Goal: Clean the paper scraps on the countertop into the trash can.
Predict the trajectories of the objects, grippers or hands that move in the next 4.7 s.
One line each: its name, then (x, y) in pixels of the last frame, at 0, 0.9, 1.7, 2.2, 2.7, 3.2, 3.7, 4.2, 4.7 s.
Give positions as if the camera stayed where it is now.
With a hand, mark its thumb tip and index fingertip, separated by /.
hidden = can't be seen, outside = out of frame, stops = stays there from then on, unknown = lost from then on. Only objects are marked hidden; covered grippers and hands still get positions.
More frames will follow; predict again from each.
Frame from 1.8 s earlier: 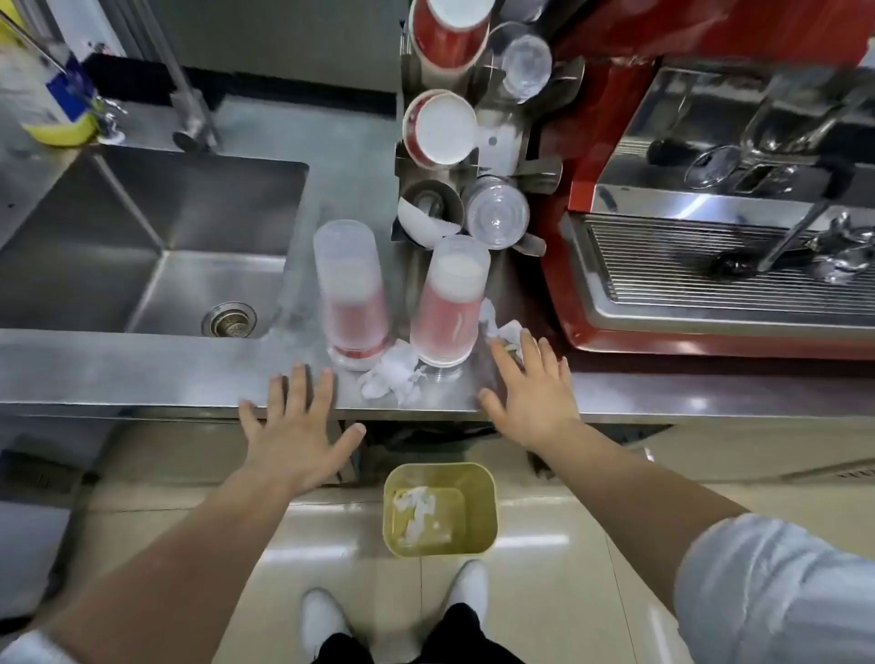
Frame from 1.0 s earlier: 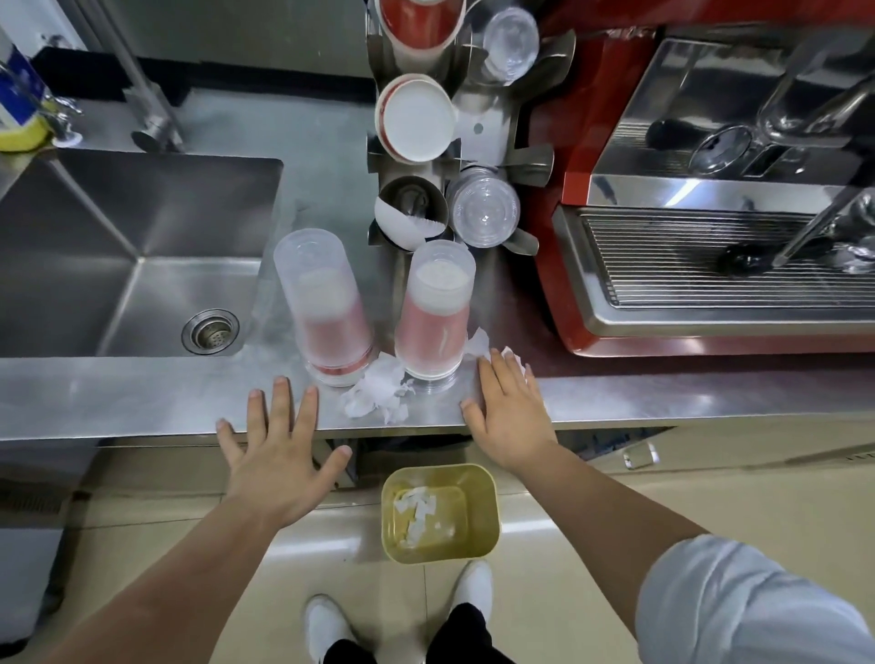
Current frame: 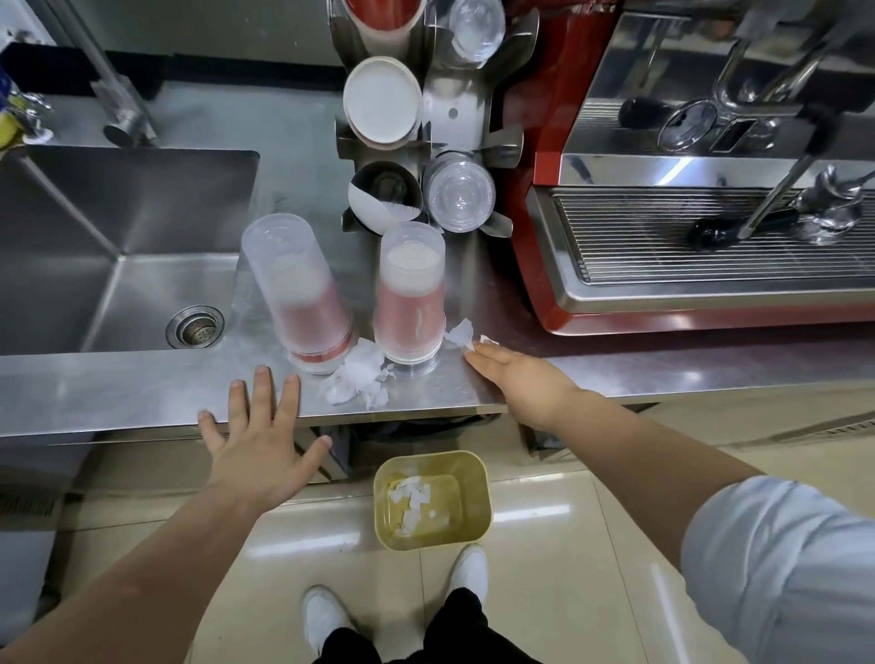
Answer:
small white paper scraps: (466, 337) (436, 440) (403, 516) hidden hidden hidden hidden hidden hidden
crumpled white paper scraps: (360, 375) (360, 375) (360, 375) (360, 375) (360, 375) (349, 381) (378, 418) (409, 486) (415, 504)
left hand: (326, 432)/(291, 373) (320, 460)/(298, 397) (318, 447)/(296, 388) (318, 457)/(297, 393) (318, 456)/(298, 385) (315, 450)/(299, 387) (322, 437)/(306, 378) (335, 445)/(308, 385) (335, 446)/(304, 387)
right hand: (516, 384)/(466, 343) (452, 469)/(436, 457) (415, 498)/(399, 482) (412, 492)/(404, 483) (387, 427)/(387, 424) (354, 418)/(342, 386) (394, 434)/(374, 433) (416, 478)/(404, 462) (420, 493)/(411, 478)

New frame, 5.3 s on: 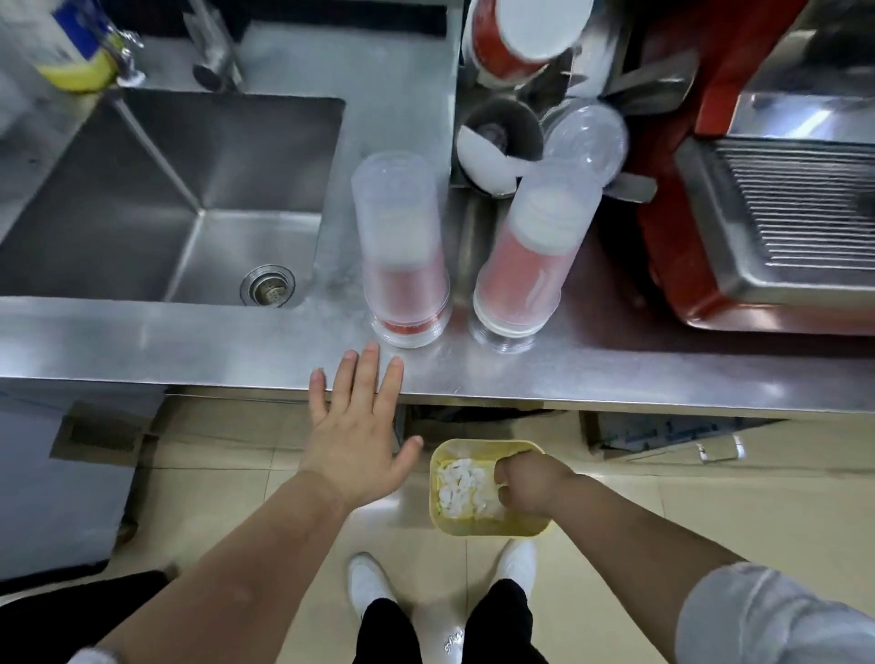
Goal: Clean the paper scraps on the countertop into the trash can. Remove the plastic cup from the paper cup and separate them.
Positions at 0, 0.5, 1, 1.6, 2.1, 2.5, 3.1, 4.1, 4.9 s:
tall frosted plastic cup: (536, 246) (536, 246) (529, 254) (536, 265) (534, 268) (545, 287) (556, 296) (584, 211) (668, 164)
red and white paper cup: (529, 264) (529, 264) (529, 264) (541, 275) (541, 279) (546, 295) (556, 303) (535, 278) (544, 266)
left hand: (413, 442)/(390, 368) (431, 414)/(412, 410) (529, 324)/(504, 271) (561, 334)/(519, 267) (534, 331)/(507, 255) (538, 359)/(486, 267) (540, 369)/(525, 314) (544, 321)/(504, 273) (554, 314)/(505, 269)
right hand: (501, 486)/(497, 476) (546, 404)/(534, 383) (541, 225)/(555, 129) (564, 259)/(574, 159) (562, 260)/(579, 162) (562, 285)/(592, 184) (575, 294)/(594, 215) (606, 201)/(639, 104) (733, 152)/(808, 31)

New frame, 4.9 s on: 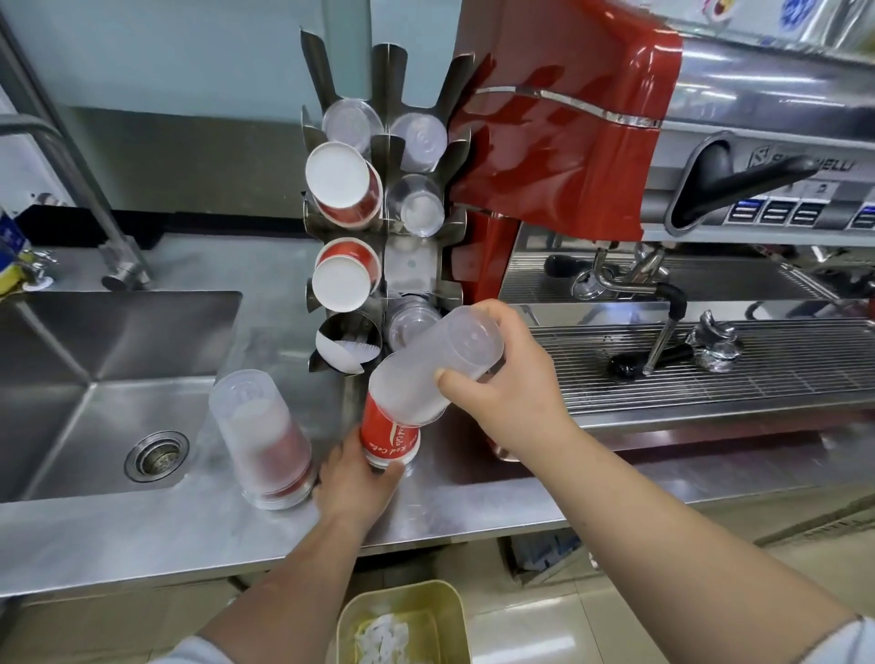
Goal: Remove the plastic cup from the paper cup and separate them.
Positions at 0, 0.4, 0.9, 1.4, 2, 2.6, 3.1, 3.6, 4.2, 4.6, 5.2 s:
tall frosted plastic cup: (435, 366) (462, 410) (440, 485) (418, 480) (411, 466) (408, 477) stops
red and white paper cup: (391, 424) (385, 412) (371, 403) stops
left hand: (404, 463)/(367, 427) (385, 461)/(373, 431) (426, 543)/(407, 469) (409, 523)/(395, 468) (402, 507)/(388, 455) (376, 516)/(377, 513) (235, 517)/(242, 487) (275, 499)/(255, 440) (286, 494)/(257, 437) (292, 497)/(270, 440) (291, 493)/(264, 437)
right hand: (442, 374)/(463, 314) (470, 420)/(489, 355) (446, 498)/(457, 443) (414, 494)/(424, 422) (408, 480)/(419, 405) (409, 478)/(415, 412) (285, 409)/(286, 372) (231, 427)/(251, 352) (235, 434)/(250, 372) (241, 434)/(256, 382) (240, 434)/(251, 382)

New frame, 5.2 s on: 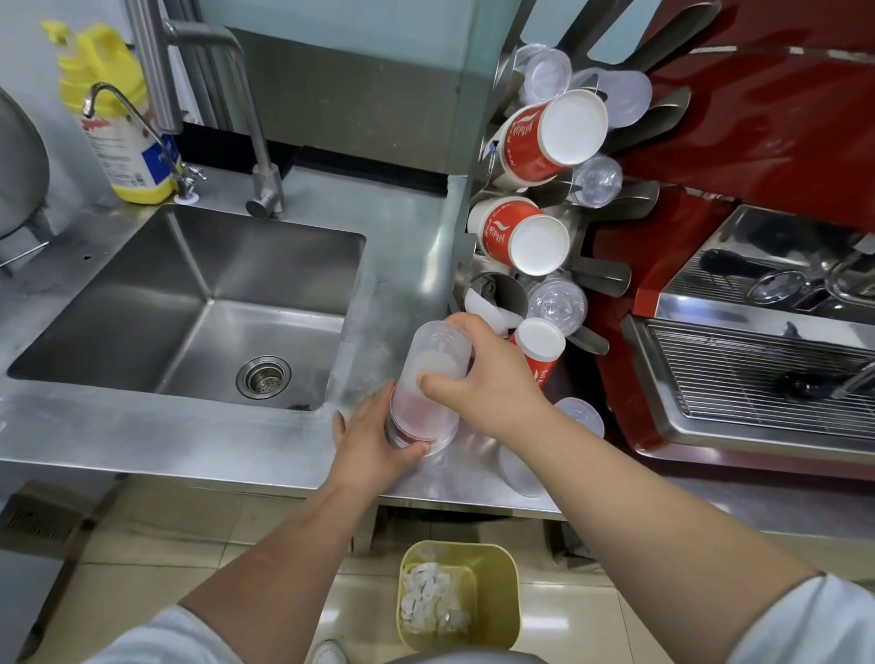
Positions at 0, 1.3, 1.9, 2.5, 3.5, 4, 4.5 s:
tall frosted plastic cup: (429, 382) (434, 382) (469, 352) (523, 370) (600, 365) (562, 402) (562, 403)
clear plastic cup: hidden hidden hidden (434, 417) (446, 403) stops
left hand: (429, 442)/(403, 383) (428, 452)/(411, 401) (435, 454)/(415, 394) (452, 443)/(410, 351) (566, 418)/(557, 333) (527, 458)/(512, 378) (530, 444)/(515, 371)
right hand: (425, 380)/(435, 331) (432, 375)/(444, 331) (474, 342)/(492, 285) (540, 355)/(556, 292) (643, 372)/(670, 314) (591, 416)/(613, 352) (588, 423)/(616, 361)

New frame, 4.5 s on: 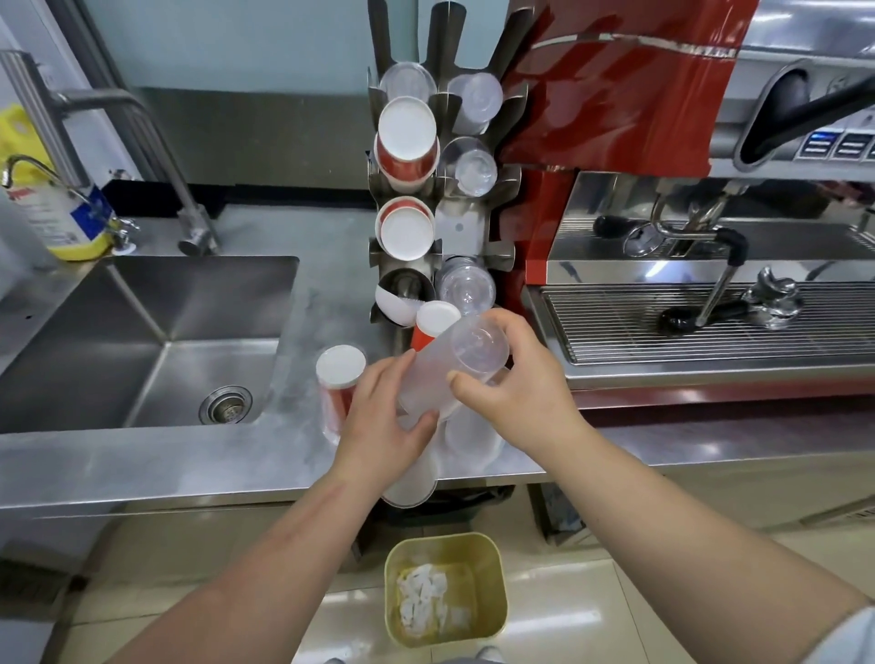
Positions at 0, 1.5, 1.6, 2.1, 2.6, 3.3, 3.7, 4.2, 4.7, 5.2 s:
tall frosted plastic cup: (453, 368) (509, 331) (507, 345) (497, 366) (492, 388) (477, 397) (481, 406) stops
tall frosted plastic cup: (410, 476) (410, 476) (410, 476) (410, 476) (410, 476) (410, 476) (401, 445) (415, 441) (505, 340) (520, 320)
left hand: (432, 411)/(409, 348) (445, 386)/(430, 326) (461, 385)/(444, 323) (484, 384)/(490, 352) (471, 382)/(468, 379) (421, 388)/(424, 355) (403, 491)/(394, 427) (420, 480)/(420, 431) (487, 392)/(482, 319) (525, 376)/(511, 287)
right hand: (451, 375)/(472, 319) (504, 330)/(531, 260) (503, 343)/(527, 276) (489, 368)/(512, 313) (482, 390)/(503, 339) (472, 392)/(475, 339) (407, 461)/(412, 406) (413, 458)/(423, 399) (507, 343)/(522, 276) (520, 332)/(544, 244)

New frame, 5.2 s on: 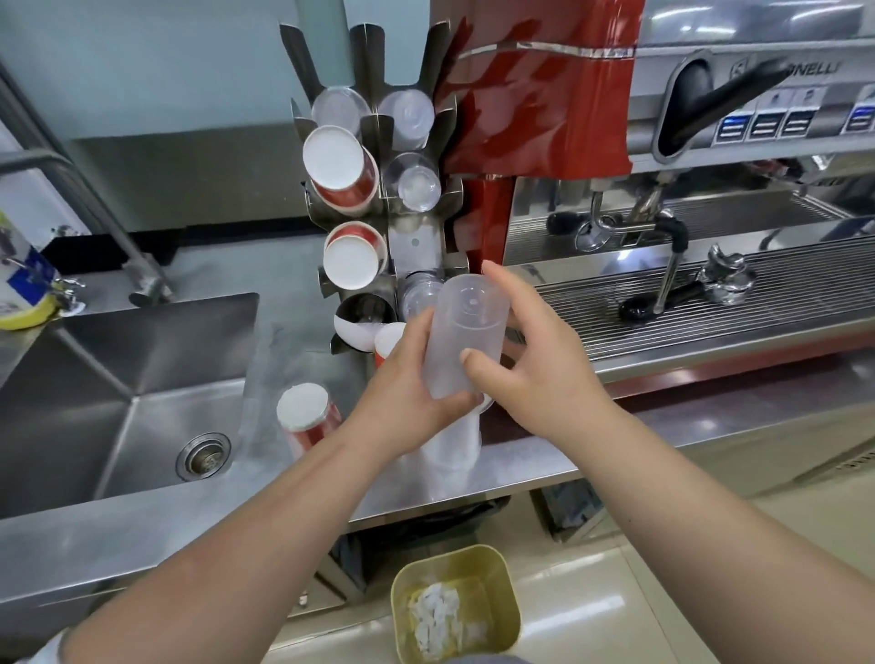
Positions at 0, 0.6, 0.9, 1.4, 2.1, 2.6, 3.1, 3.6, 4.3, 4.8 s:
tall frosted plastic cup: (465, 342) (453, 380) (444, 419) (441, 427) (416, 437) stops
clear plastic cup: (310, 418) (310, 418) (310, 418) (310, 418) (310, 418) (309, 428) (308, 417) (290, 390) (189, 474) (215, 489)
left hand: (485, 393)/(459, 304) (466, 419)/(459, 350) (454, 456)/(436, 393) (444, 457)/(430, 398) (301, 463)/(308, 453) (322, 470)/(311, 424) (319, 459)/(302, 405) (306, 441)/(283, 386) (221, 523)/(195, 471) (233, 530)/(211, 478)
right hand: (471, 351)/(482, 258) (461, 397)/(464, 331) (449, 437)/(451, 375) (451, 437)/(450, 371) (319, 401)/(310, 371) (289, 438)/(291, 368) (293, 427)/(285, 364) (267, 405)/(254, 325) (160, 500)/(145, 415) (191, 503)/(185, 430)

